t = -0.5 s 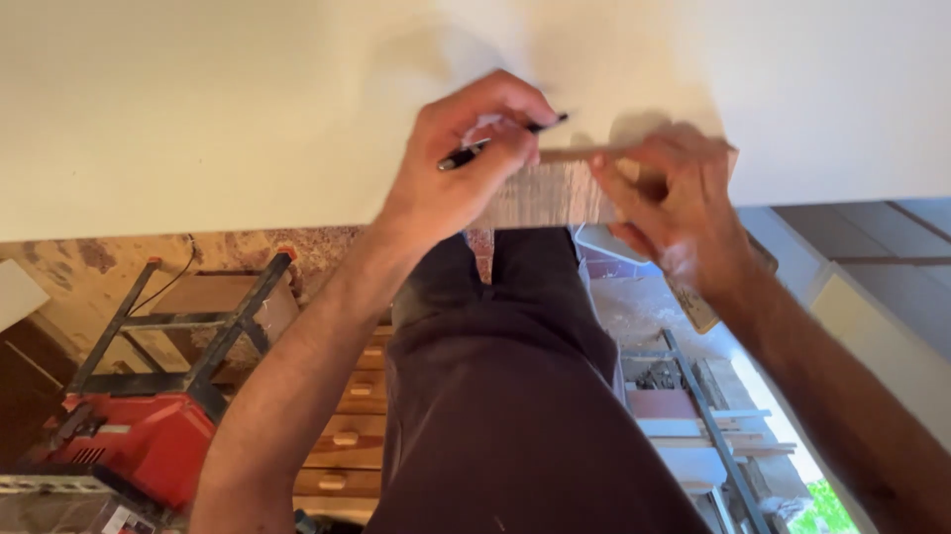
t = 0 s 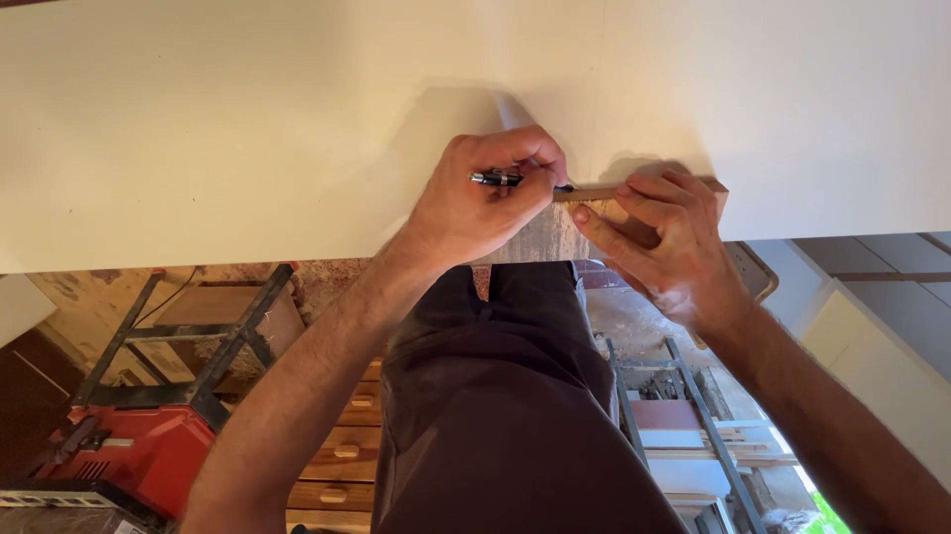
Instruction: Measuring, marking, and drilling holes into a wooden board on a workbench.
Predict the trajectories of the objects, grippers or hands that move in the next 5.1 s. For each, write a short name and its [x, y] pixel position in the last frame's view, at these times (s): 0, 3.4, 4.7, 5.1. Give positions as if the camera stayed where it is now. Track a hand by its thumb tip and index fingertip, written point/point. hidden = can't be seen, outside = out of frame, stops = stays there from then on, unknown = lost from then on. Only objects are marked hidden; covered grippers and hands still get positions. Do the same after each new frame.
black mechanical pencil: [517, 181] [397, 246] hidden outside
flat wooden guide block: [587, 225] hidden outside outside
left hand: [547, 171]/[555, 190] [409, 256]/[417, 229] outside outside

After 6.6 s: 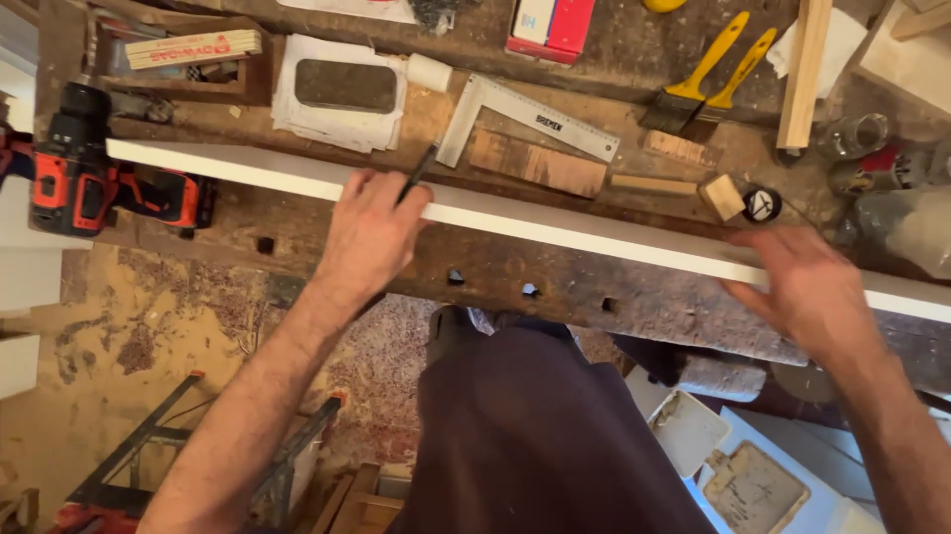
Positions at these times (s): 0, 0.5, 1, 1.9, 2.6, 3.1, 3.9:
long white board: [572, 225] [585, 225] [583, 290] [606, 309] [596, 300] [589, 299] [620, 295]
black mechanical pencil: [416, 175] [439, 124] [469, 175] [480, 140] [478, 139] [476, 143] [415, 214]
flat wooden guide block: [536, 163] [536, 163] [536, 163] [536, 163] [536, 163] [536, 163] [581, 148]
left hand: [426, 211]/[425, 197] [452, 193]/[441, 174] [474, 226]/[465, 204] [492, 183]/[480, 170] [488, 181]/[478, 167] [490, 180]/[480, 165] [448, 217]/[440, 217]
right hand: [722, 287]/[735, 244] [813, 271]/[849, 249] [790, 290]/[802, 268] [771, 235]/[784, 233] [727, 205]/[745, 225] [717, 196]/[724, 198] [615, 173]/[610, 124]

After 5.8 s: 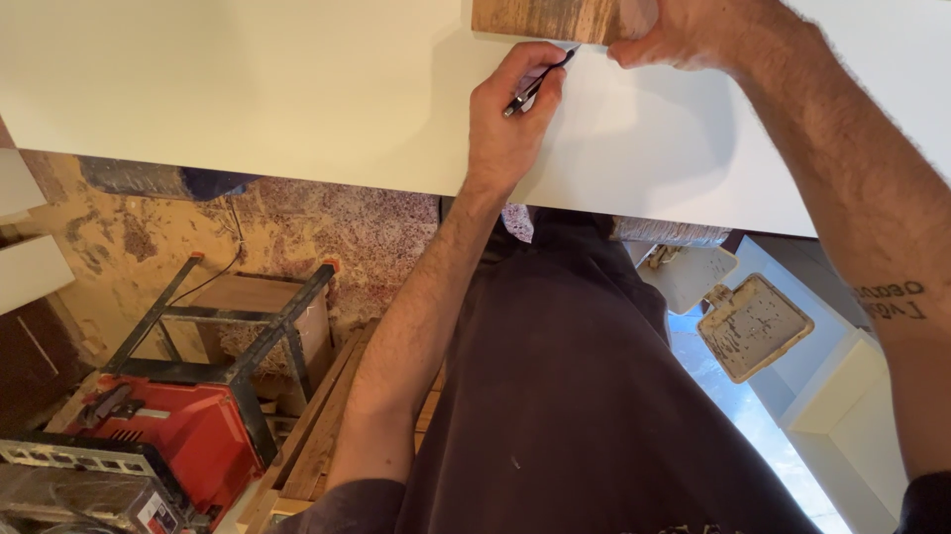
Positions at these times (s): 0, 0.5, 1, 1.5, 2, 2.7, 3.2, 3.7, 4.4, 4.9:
black mechanical pencil: [539, 83] [540, 82] [513, 94] [507, 154] [511, 142] [492, 144] [517, 122] [504, 101] [514, 153] [521, 76]
flat wooden guide block: hidden hidden hidden [577, 186] [576, 197] [579, 186] [578, 175] [581, 169] [618, 283] [627, 276]
left hand: [557, 76]/[563, 62] [556, 79]/[558, 64] [531, 86]/[536, 76] [516, 212]/[529, 160] [507, 220]/[527, 182] [513, 148]/[539, 147] [549, 94]/[562, 111] [533, 68]/[551, 81] [534, 115]/[543, 129] [552, 36]/[561, 52]

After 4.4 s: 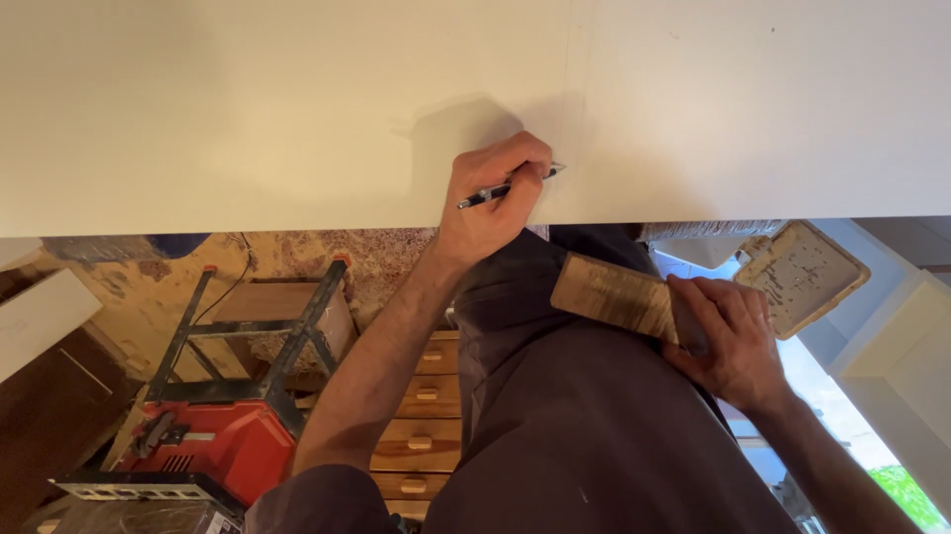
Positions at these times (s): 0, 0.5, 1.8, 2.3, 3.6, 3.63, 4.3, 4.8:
black mechanical pencil: [508, 187] [504, 99] outside outside outside stops
flat wooden guide block: [646, 304] [657, 296] outside outside outside stops
left hand: [525, 167]/[538, 186] [535, 76]/[550, 98] outside outside outside outside outside outside
right hand: [664, 343]/[678, 282] [674, 339]/[691, 279] [488, 75]/outside outside [410, 162]/[402, 122] [403, 165]/[396, 129] [315, 277]/[320, 257] [492, 337]/[494, 320]

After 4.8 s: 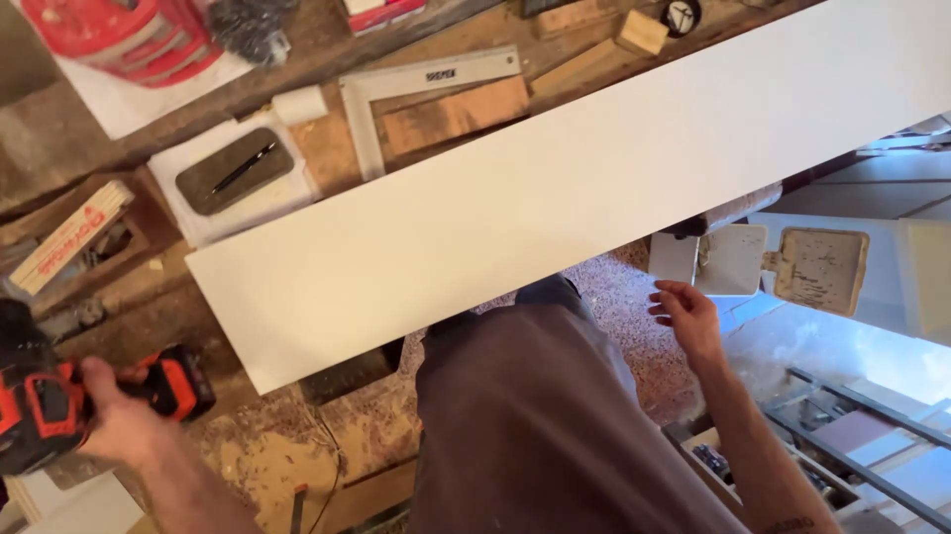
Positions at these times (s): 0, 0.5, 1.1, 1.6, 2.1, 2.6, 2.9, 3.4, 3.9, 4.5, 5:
orange and black cordless drill: [52, 400] [499, 307] [734, 160] [709, 136] [707, 129] [705, 131] [703, 131] [705, 128] [684, 93] stops
left hand: [94, 361]/[73, 374] [475, 315]/[470, 294] [753, 139]/[727, 145] [709, 111]/[691, 116] [701, 106]/[684, 110] [699, 106]/[682, 111] [696, 104]/[681, 109] [695, 104]/[679, 114] [686, 122]/[678, 128] [685, 130]/[678, 131] [686, 131]/[678, 134]
right hand: [663, 293]/[656, 285] [735, 155]/[713, 162] [716, 91]/[679, 118] [688, 83]/[654, 99] [680, 74]/[647, 93] [679, 76]/[647, 96] [679, 78]/[647, 96] [715, 22]/[684, 31] outside/[695, 9] outside/[694, 12] outside/[689, 19]

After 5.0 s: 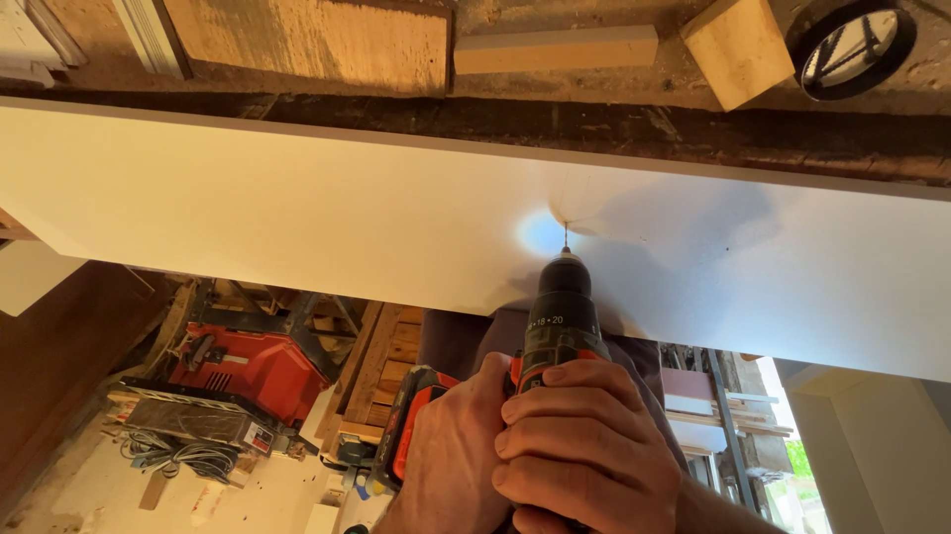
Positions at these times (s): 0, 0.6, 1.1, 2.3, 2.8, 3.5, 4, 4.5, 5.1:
orange and black cordless drill: [556, 368] [556, 359] [557, 349] [549, 440] [521, 461] [521, 451] stops
left hand: [524, 407]/[506, 409] [523, 395]/[507, 397] [527, 390]/[513, 384] [522, 459]/[510, 454] [501, 468]/[488, 469] [508, 459]/[495, 451] [504, 457]/[491, 453] [504, 458]/[490, 452] [508, 457]/[496, 444]
right hand: [520, 512]/[496, 472] [525, 498]/[504, 456] [520, 478]/[504, 444] outside outside outside outside/[473, 533] outside/[471, 533] outside

